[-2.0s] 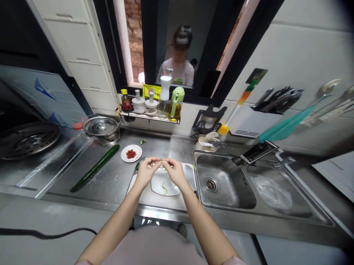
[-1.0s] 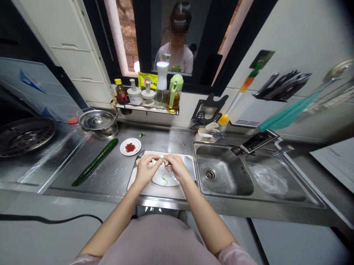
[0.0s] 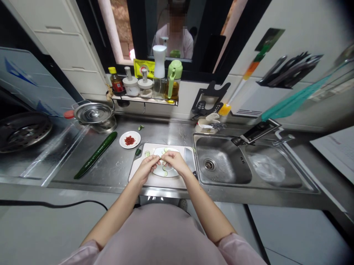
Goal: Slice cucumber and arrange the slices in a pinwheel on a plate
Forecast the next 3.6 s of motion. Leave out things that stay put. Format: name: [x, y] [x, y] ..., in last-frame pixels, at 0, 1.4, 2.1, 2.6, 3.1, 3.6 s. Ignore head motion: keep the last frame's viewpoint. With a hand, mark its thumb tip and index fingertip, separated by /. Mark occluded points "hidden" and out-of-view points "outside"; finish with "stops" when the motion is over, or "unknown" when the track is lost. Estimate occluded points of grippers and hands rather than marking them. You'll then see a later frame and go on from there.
thin cucumber slices: [161, 160] [166, 166] [166, 170] stops
left hand: [160, 156]/[160, 160] [162, 166]/[162, 166] [162, 170]/[163, 171] stops
right hand: [162, 156]/[162, 159] [168, 164]/[167, 164] [168, 167]/[167, 168] [168, 167]/[168, 167] [171, 169]/[172, 168] [171, 170]/[173, 169]

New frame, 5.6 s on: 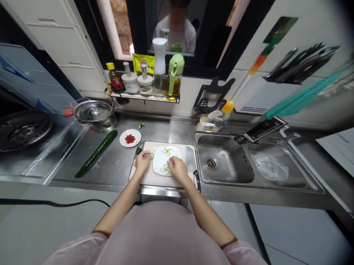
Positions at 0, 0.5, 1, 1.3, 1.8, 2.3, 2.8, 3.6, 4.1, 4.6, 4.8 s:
right hand: [169, 161]/[169, 160] [162, 154]/[160, 154] [165, 152]/[165, 154] [166, 153]/[166, 155] [166, 151]/[166, 154] [164, 151]/[162, 153] [162, 149]/[162, 153] [161, 152]/[162, 155] [161, 158]/[161, 161] [160, 157]/[160, 158] [161, 157]/[161, 157]

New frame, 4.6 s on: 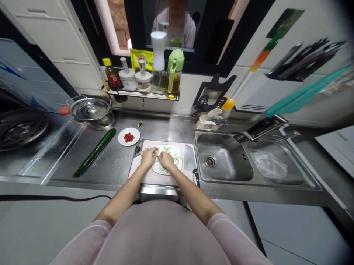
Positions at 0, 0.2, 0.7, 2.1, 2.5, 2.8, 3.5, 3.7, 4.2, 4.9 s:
thin cucumber slices: hidden hidden hidden [148, 151] [148, 150] [149, 151] [163, 146] stops
left hand: [155, 154]/[158, 149] [155, 154]/[157, 150] [156, 154]/[156, 152] [144, 152]/[144, 149] [148, 151]/[147, 149] [146, 151]/[148, 150] [162, 147]/[160, 141] [164, 147]/[161, 142] [162, 145]/[163, 151] [162, 147]/[161, 147]
right hand: [159, 156]/[160, 157] [160, 156]/[160, 156] [160, 160]/[159, 157] [172, 161]/[169, 161] [174, 162]/[171, 162] [174, 163]/[171, 162] [167, 145]/[165, 144] [166, 145]/[165, 147] [166, 147]/[163, 149] [165, 148]/[165, 151]

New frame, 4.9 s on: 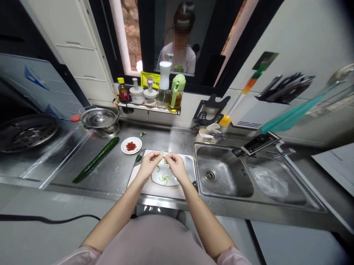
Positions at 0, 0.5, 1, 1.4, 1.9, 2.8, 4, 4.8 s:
thin cucumber slices: [163, 156] [162, 156] [159, 157] [158, 163] [157, 165] stops
left hand: [163, 156]/[162, 155] [163, 156]/[162, 156] [160, 158]/[158, 152] [157, 162]/[155, 160] [154, 166]/[154, 165] [153, 165]/[154, 163] [157, 165]/[158, 166] [158, 164]/[158, 164]
right hand: [166, 157]/[166, 159] [163, 157]/[164, 160] [160, 158]/[162, 161] [160, 160]/[161, 162] [160, 163]/[160, 164] stops

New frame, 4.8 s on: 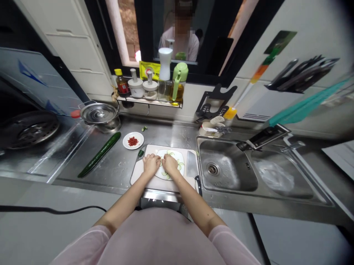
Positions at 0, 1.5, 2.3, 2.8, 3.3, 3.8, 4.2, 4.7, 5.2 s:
red goji berry: hidden hidden [144, 143] [164, 146] [166, 150] [174, 150] [170, 153] stops
left hand: [160, 159]/[160, 159] [128, 143]/[128, 143] [144, 144]/[144, 144] [162, 147]/[162, 147] [165, 150]/[165, 150] [162, 149]/[162, 147] [166, 151]/[165, 151] stops
right hand: [164, 159]/[165, 158] [166, 149]/[167, 153] unknown

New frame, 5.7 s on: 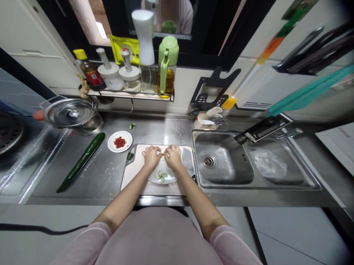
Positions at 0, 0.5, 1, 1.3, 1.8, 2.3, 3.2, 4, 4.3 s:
left hand: [161, 152]/[161, 152] [156, 153]/[157, 152] [146, 156]/[147, 155] [131, 154]/[131, 153] [119, 146]/[122, 144] [121, 144]/[123, 145] [117, 147]/[119, 148] [123, 144]/[125, 146] [125, 143]/[126, 145]
right hand: [165, 153]/[165, 153] [168, 154]/[166, 154] [170, 160]/[168, 158] [176, 166]/[175, 165] [174, 167]/[174, 166] [176, 168]/[175, 168] [174, 170]/[173, 169] stops

